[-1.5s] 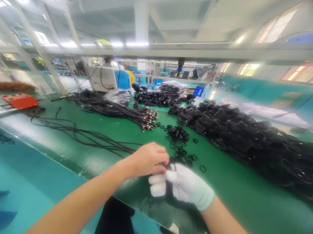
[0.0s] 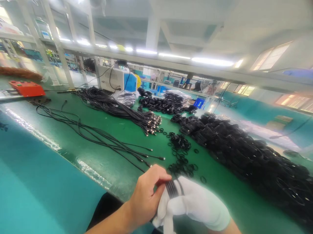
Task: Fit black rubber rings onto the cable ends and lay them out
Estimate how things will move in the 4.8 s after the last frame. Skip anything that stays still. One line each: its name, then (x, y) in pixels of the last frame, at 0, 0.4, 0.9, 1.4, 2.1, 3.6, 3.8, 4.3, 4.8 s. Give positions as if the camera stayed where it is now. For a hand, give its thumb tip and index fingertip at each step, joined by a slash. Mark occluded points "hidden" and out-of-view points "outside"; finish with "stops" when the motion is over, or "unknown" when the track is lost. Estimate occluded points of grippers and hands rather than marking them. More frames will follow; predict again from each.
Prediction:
coiled black cable: (172, 190) (174, 191) (179, 198) (180, 189) (182, 177) (178, 178) (178, 177) (182, 175) (186, 173)
left hand: (165, 183)/(172, 181) (166, 183)/(174, 181) (175, 189)/(186, 186) (174, 176)/(186, 179) (175, 166)/(180, 161) (169, 167)/(172, 169) (168, 168)/(172, 170) (173, 166)/(178, 167) (173, 157)/(174, 156)
right hand: (171, 207)/(163, 221) (174, 208)/(163, 224) (174, 215)/(162, 228) (200, 188)/(184, 168) (181, 177)/(170, 171) (174, 178)/(167, 175) (174, 178)/(167, 176) (177, 176)/(171, 175) (182, 170)/(176, 168)

